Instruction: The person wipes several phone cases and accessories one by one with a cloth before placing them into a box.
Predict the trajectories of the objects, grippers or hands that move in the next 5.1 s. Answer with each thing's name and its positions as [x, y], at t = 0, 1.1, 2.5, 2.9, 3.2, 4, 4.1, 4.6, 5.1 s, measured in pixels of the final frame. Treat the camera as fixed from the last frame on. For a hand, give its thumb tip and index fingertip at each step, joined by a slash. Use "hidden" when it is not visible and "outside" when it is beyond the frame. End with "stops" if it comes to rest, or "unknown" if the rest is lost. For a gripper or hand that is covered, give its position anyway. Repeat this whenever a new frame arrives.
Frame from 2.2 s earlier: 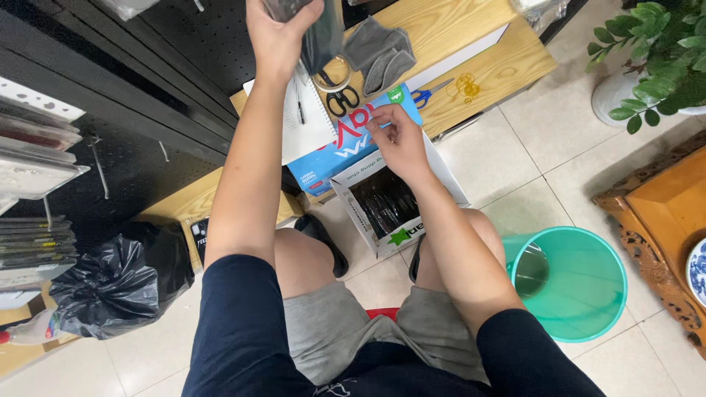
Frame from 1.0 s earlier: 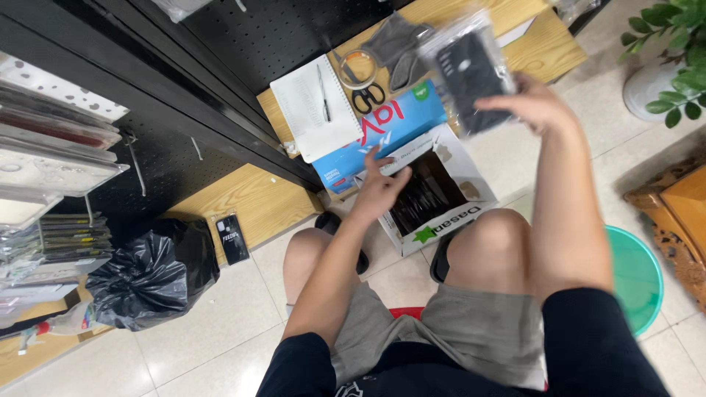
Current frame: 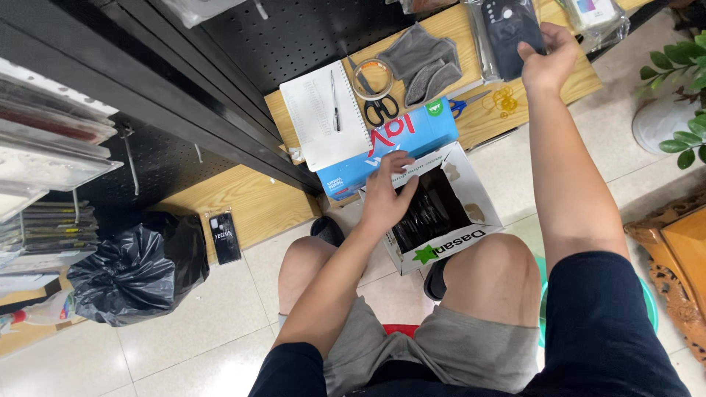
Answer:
black phone case in clear plastic bag: [512, 33] [383, 162] [390, 218] [405, 206] [404, 211] [400, 214] [381, 212] [384, 217] [388, 218]
grey cloth: [421, 64] [419, 62] [387, 227] [408, 211] [413, 210] [407, 211] [390, 230] [391, 225] [395, 220]
left hand: [415, 178]/[406, 156] [362, 153]/[371, 146] [408, 222]/[397, 168] [408, 215]/[413, 178] [401, 213]/[414, 180] [410, 214]/[428, 179] [410, 213]/[419, 180] [406, 216]/[415, 184] [403, 218]/[417, 186]
right hand: [521, 43]/[538, 28] [440, 72]/[447, 64] [380, 212]/[368, 186] [403, 191]/[391, 172] [408, 188]/[395, 170] [401, 204]/[385, 185] [384, 214]/[364, 199] [381, 212]/[364, 198] [385, 205]/[369, 190]

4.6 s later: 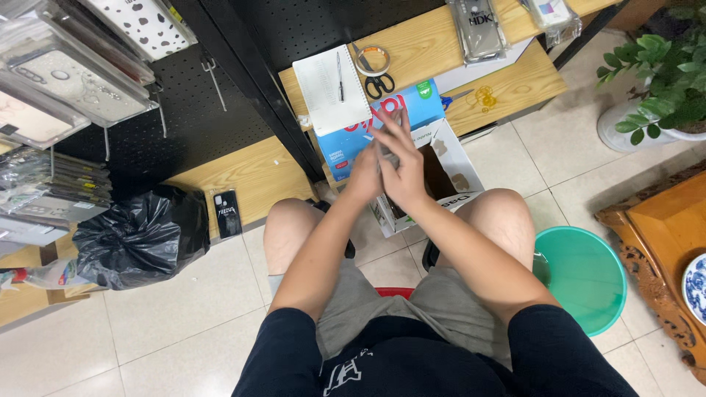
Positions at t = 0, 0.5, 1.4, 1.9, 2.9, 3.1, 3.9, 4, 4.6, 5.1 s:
black phone case in clear plastic bag: [381, 163] [383, 165] [397, 162] [393, 159] [405, 156] [391, 181] [402, 185] [405, 186] [399, 186] [399, 186]
grey cloth: [387, 152] [391, 151] [410, 137] [405, 140] [420, 125] [396, 164] [415, 172] [421, 172] [413, 181] [412, 180]
left hand: [400, 161]/[407, 133] [397, 164]/[409, 135] [389, 164]/[407, 136] [389, 164]/[402, 133] [394, 170]/[411, 131] [403, 176]/[414, 137] [400, 174]/[414, 140] [412, 179]/[423, 146] [404, 185]/[415, 160] [397, 183]/[408, 163]
right hand: [379, 148]/[365, 128] [382, 144]/[370, 126] [406, 127]/[396, 106] [398, 130]/[385, 110] [416, 111]/[408, 95] [385, 156]/[371, 141] [411, 161]/[401, 142] [417, 160]/[408, 142] [409, 170]/[398, 155] [411, 170]/[398, 153]

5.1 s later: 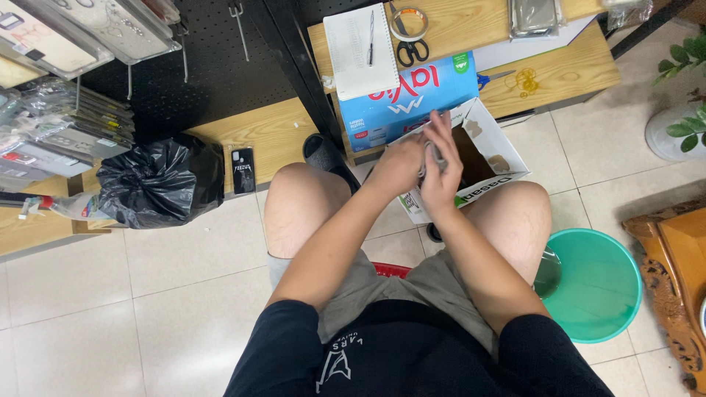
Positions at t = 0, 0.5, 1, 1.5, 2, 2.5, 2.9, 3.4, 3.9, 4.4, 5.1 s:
black phone case in clear plastic bag: [417, 163] [405, 165] [406, 165] [432, 155] [414, 126] [440, 148] [422, 158] [432, 162] [429, 163] stops
grey cloth: [431, 157] [436, 148] [442, 142] [457, 140] [446, 144] [458, 132] [431, 150] [451, 138] [456, 134] [458, 134] [445, 146]
left hand: [415, 160]/[430, 139] [424, 155]/[429, 141] [422, 162]/[434, 143] [422, 166]/[458, 130] [421, 118]/[396, 79] [467, 172]/[448, 111] [409, 163]/[431, 119] [422, 169]/[445, 129] [428, 166]/[449, 137] [422, 167]/[453, 131] [424, 165]/[447, 139]
right hand: [431, 146]/[421, 126] [434, 140]/[424, 120] [443, 130]/[436, 112] [462, 119]/[450, 108] [459, 125]/[452, 117] [454, 122]/[448, 108] [429, 140]/[421, 117] [452, 127]/[449, 102] [456, 123]/[452, 101] [463, 126]/[459, 102] [446, 138]/[437, 113]

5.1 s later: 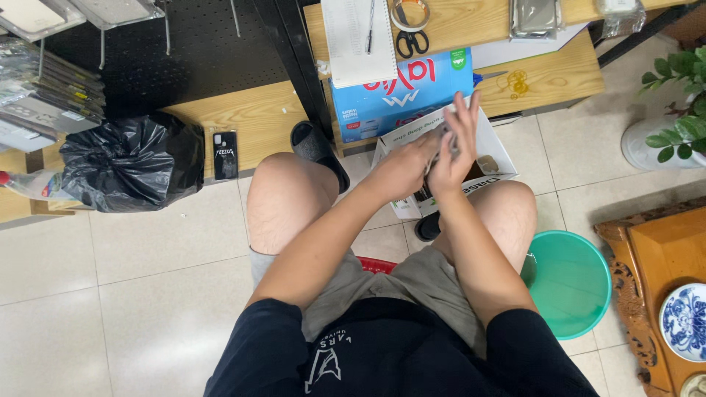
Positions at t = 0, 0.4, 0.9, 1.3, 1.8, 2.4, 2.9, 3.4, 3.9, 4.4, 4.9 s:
black phone case in clear plastic bag: [426, 161] [428, 159] [425, 160] [410, 155] [376, 151] [364, 143] [367, 145] [438, 136] [451, 130] [427, 139] [429, 132]
grey cloth: [448, 143] [458, 130] [448, 138] [426, 160] [417, 168] [415, 164] [417, 165] [464, 130] [467, 150] [417, 173] [415, 174]
left hand: [424, 161]/[449, 136] [419, 163]/[449, 128] [413, 161]/[443, 132] [415, 165]/[429, 142] [415, 151]/[422, 137] [409, 145]/[415, 130] [409, 147]/[419, 132] [428, 137]/[457, 104] [458, 170]/[468, 123] [423, 120]/[437, 96] [409, 110]/[432, 89]
right hand: [450, 135]/[442, 108] [460, 127]/[455, 101] [449, 128]/[443, 103] [429, 146]/[418, 122] [414, 153]/[402, 134] [409, 149]/[399, 130] [416, 151]/[403, 140] [478, 118]/[470, 105] [460, 130]/[457, 105] [418, 161]/[419, 130] [414, 160]/[411, 129]

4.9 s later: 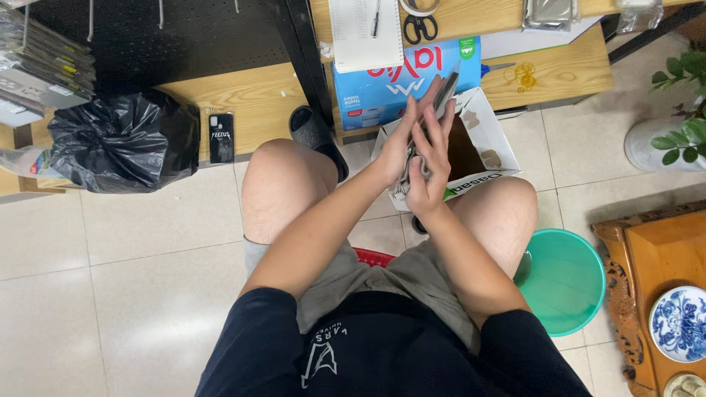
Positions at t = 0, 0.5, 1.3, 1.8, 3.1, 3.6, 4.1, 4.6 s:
black phone case in clear plastic bag: [432, 124] [456, 142] [435, 150] [449, 145] [437, 130] [421, 115] [433, 120] [433, 123]
grey cloth: [416, 168] [484, 126] [455, 141] [477, 122] [463, 138] [436, 141] [455, 131] [459, 130]
left hand: [413, 100]/[438, 79] [456, 148]/[476, 110] [452, 133]/[469, 106] [453, 131]/[468, 110] [451, 122]/[423, 114] [437, 103]/[403, 98] [450, 118]/[413, 95] [449, 118]/[414, 102]
right hand: [416, 153]/[414, 120] [495, 116]/[507, 83] [462, 129]/[470, 93] [483, 115]/[493, 85] [466, 117]/[493, 84] [428, 131]/[452, 93] [448, 125]/[482, 93] [458, 120]/[494, 90]

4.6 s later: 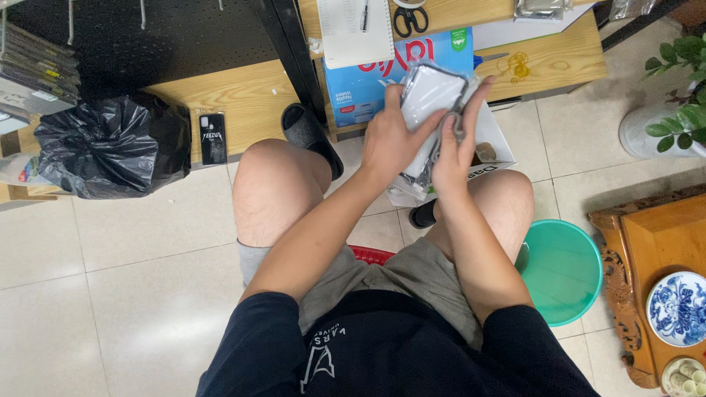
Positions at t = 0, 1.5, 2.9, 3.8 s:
black phone case in clear plastic bag: [426, 119] [422, 101] [407, 62] [408, 68]
grey cloth: [452, 126] [421, 134] [461, 107] [432, 121]
left hand: [442, 114]/[406, 98] [410, 85]/[434, 72] [402, 77]/[396, 55] [413, 85]/[396, 61]
right hand: [451, 116]/[487, 84] [420, 124]/[439, 88] [478, 105]/[488, 74] [426, 120]/[445, 91]

